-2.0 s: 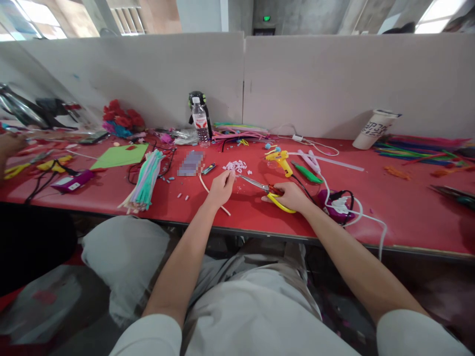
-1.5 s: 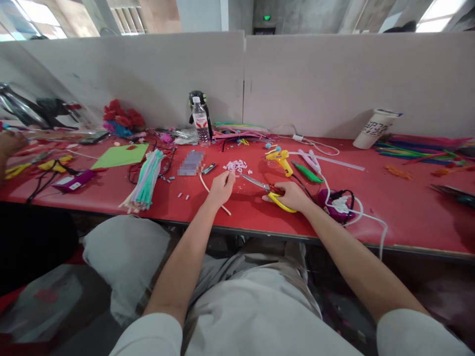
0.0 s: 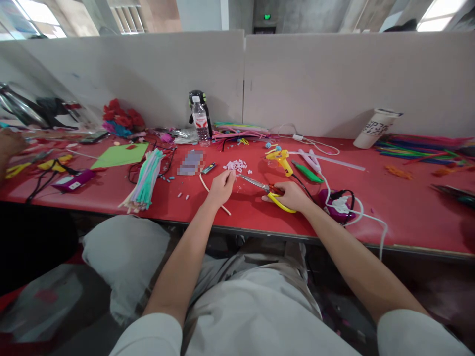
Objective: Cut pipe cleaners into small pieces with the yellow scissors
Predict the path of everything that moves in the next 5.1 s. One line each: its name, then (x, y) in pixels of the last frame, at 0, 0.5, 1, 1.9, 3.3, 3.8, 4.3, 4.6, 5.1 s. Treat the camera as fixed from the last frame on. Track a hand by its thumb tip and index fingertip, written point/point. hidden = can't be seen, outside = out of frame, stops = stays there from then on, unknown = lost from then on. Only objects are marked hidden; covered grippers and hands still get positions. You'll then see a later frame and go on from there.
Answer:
short pink pipe cleaner piece: (236, 174) (227, 174) (214, 181) (190, 193) stops
left hand: (236, 172)/(234, 183) (228, 174)/(227, 182) (200, 173)/(197, 180) (230, 171)/(230, 172) (244, 173)/(240, 170) (243, 172)/(242, 170) (244, 170)/(244, 172) (243, 168)/(244, 171) (244, 166)/(244, 170)
right hand: (265, 199)/(281, 197) (264, 196)/(280, 197) (265, 196)/(280, 196) (265, 194)/(280, 195) (264, 194)/(279, 196) (265, 193)/(277, 194) (265, 192)/(279, 196) stops

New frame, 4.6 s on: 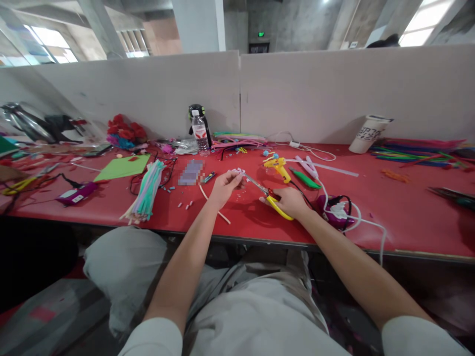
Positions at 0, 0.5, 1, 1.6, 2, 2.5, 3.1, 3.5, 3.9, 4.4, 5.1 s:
short pink pipe cleaner piece: (241, 176) (241, 175) (230, 178) (233, 180) stops
left hand: (242, 177)/(243, 180) (242, 175)/(243, 179) (233, 178)/(233, 185) (232, 181)/(234, 185) stops

